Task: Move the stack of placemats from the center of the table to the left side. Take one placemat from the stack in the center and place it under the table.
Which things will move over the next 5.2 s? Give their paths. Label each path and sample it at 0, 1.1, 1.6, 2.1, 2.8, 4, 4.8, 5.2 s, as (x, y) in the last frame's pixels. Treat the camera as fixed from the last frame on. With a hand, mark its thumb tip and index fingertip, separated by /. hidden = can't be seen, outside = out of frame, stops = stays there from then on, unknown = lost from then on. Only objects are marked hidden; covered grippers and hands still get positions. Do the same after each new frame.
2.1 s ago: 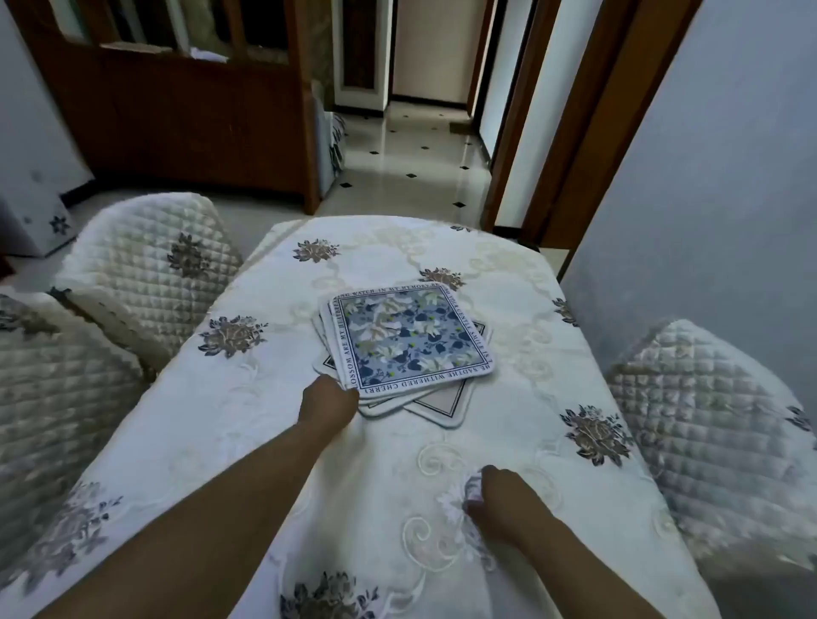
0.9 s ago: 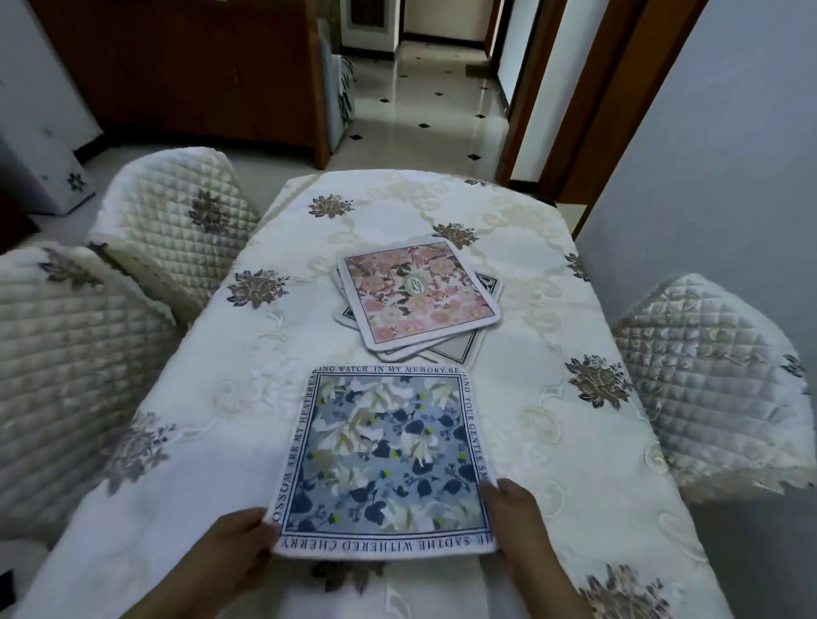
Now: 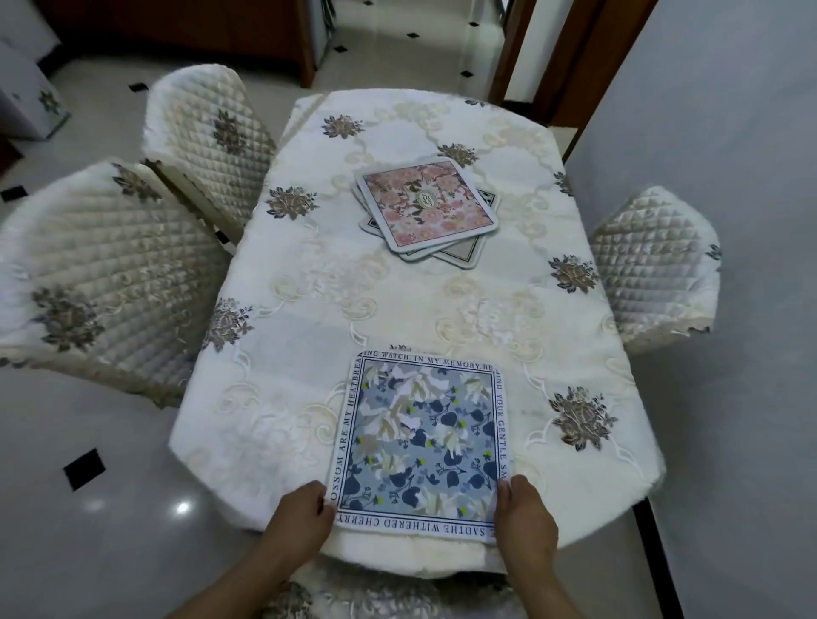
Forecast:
left hand: (331, 499)/(320, 513) (523, 543)/(486, 518) (685, 501)/(659, 510) (597, 356)/(581, 370) (630, 328)/(635, 347) (588, 204)/(594, 209) (492, 214)/(493, 223) (483, 192)/(477, 201)
right hand: (503, 481)/(508, 503) (735, 560)/(744, 569) outside (811, 317)/outside (658, 174)/(673, 171) (559, 132)/(563, 132) (450, 155)/(452, 152) (476, 153)/(482, 149)

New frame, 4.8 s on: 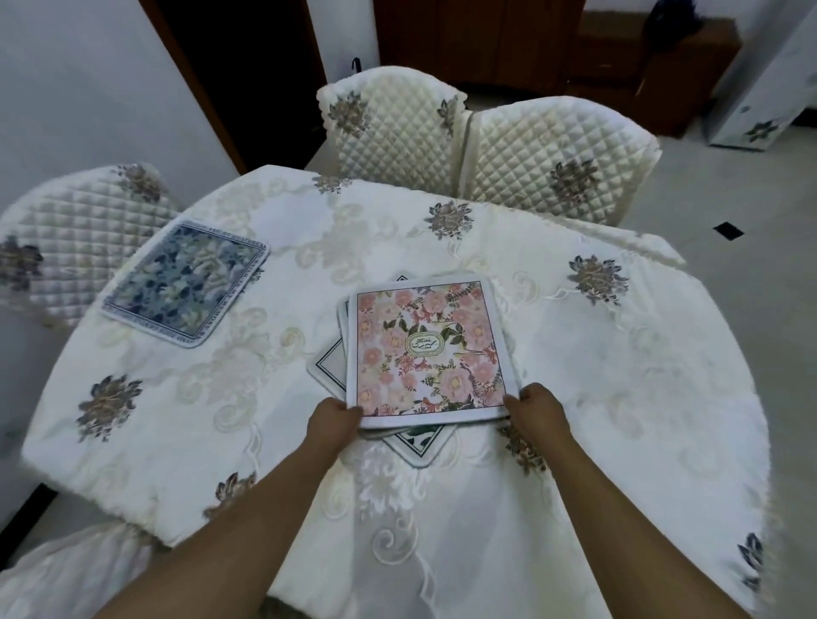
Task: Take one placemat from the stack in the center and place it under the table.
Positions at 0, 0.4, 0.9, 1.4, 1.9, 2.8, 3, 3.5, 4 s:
pink floral placemat: (426, 350) (421, 354) (404, 389) (359, 450) (259, 505) (230, 478) (238, 476) (247, 470) (251, 469)
left hand: (359, 409)/(356, 416) (389, 398)/(385, 392) (357, 395)/(366, 388) (280, 444)/(277, 448) (165, 477)/(144, 495) (165, 435)/(147, 451) (168, 430)/(163, 427) (173, 430)/(174, 425) (170, 434)/(165, 432)
right hand: (507, 397)/(519, 406) (489, 429)/(492, 438) (495, 411)/(496, 418) (453, 469)/(473, 476) (340, 600)/(365, 618) (271, 573)/(272, 593) (279, 570)/(271, 593) (289, 536)/(278, 569) (293, 536)/(299, 554)

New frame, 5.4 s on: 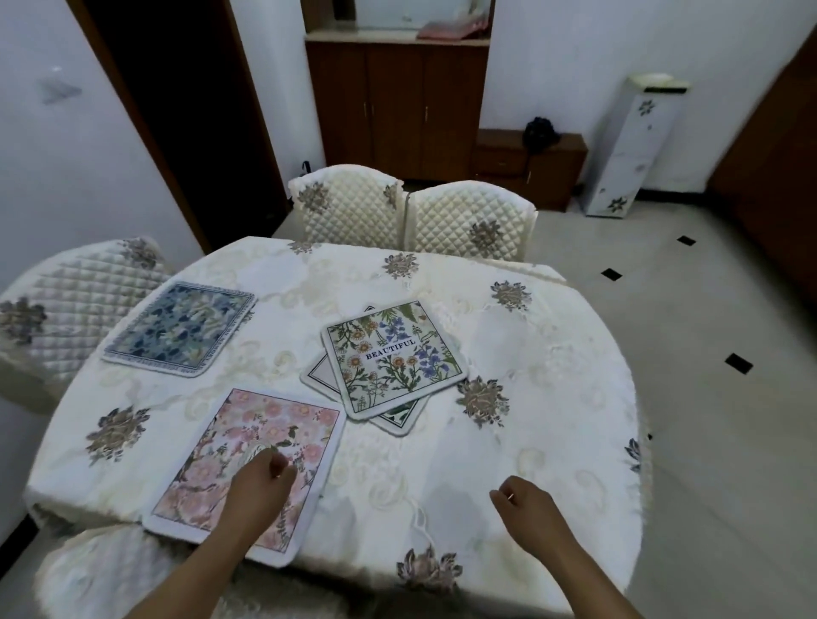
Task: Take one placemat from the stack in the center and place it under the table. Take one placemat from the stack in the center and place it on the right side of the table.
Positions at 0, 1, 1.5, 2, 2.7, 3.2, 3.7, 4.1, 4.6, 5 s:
wildflower BEAUTIFUL placemat: (392, 356) (392, 356) (392, 356) (392, 356) (395, 353) (437, 311) (561, 194) (587, 145) (540, 113) (487, 100)
left hand: (291, 467)/(284, 479) (495, 458)/(474, 455) (502, 434)/(488, 438) (433, 385)/(419, 391) (357, 401)/(361, 411) (420, 350)/(429, 355) (568, 220)/(579, 227) (586, 164)/(593, 170) (535, 128)/(541, 130) (498, 118)/(507, 118)
right hand: (493, 494)/(503, 511) (605, 389)/(612, 387) (575, 351)/(575, 350) (515, 331)/(526, 327) (454, 345)/(460, 349) (488, 285)/(502, 287) (606, 176)/(606, 183) (624, 132)/(631, 136) (569, 106)/(575, 112) (498, 97)/(507, 98)

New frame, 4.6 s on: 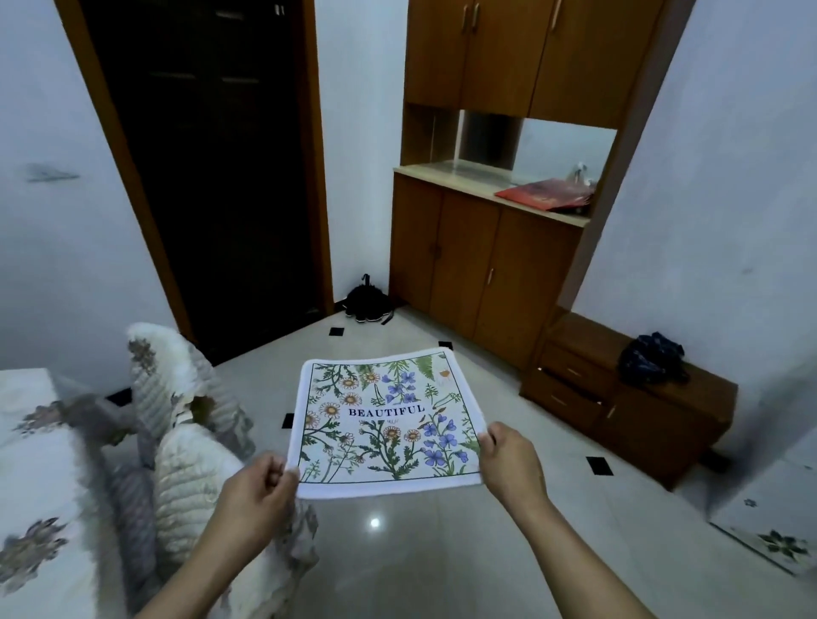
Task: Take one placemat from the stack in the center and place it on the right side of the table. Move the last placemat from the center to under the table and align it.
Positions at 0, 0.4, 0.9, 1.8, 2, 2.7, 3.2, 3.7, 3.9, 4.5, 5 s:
wildflower BEAUTIFUL placemat: (386, 421) (340, 343) (205, 335) (21, 378) outside outside outside outside outside stops
left hand: (293, 470)/(284, 489) (290, 394)/(290, 406) (184, 390)/(188, 398) (69, 391)/(86, 386) (36, 419)/(50, 413) (49, 463)/(60, 460) (63, 469)/(69, 466) (95, 453)/(87, 474) (103, 466)/(105, 462) (56, 538)/(44, 564) outside
right hand: (484, 430)/(486, 452) (412, 331)/(420, 342) (267, 304)/(275, 313) (49, 326)/(66, 328) (12, 347)/(29, 351) (16, 405)/(34, 399) (19, 414)/(27, 408) (23, 408)/(27, 405) (25, 398)/(27, 398) (36, 448)/(33, 445) outside

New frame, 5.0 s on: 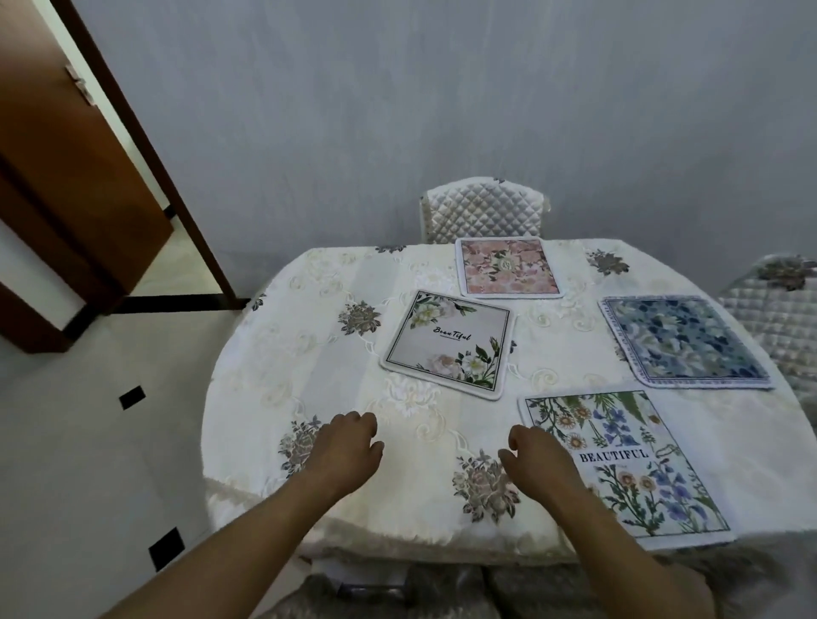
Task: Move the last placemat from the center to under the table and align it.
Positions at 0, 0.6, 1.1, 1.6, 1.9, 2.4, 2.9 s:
white placemat with corner flowers and script lettering: (449, 340) (449, 340) (444, 340) (391, 434) (385, 444) (384, 445) (373, 459)
left hand: (381, 439)/(372, 431) (389, 357)/(377, 355) (386, 351)/(380, 359) (318, 488)/(304, 502) (310, 504)/(301, 516) (311, 507)/(302, 513) (303, 492)/(293, 484)
right hand: (501, 447)/(514, 451) (494, 376)/(504, 384) (497, 371)/(503, 381) (469, 474)/(470, 489) (460, 498)/(464, 507) (460, 501)/(472, 495) (461, 522)/(465, 527)

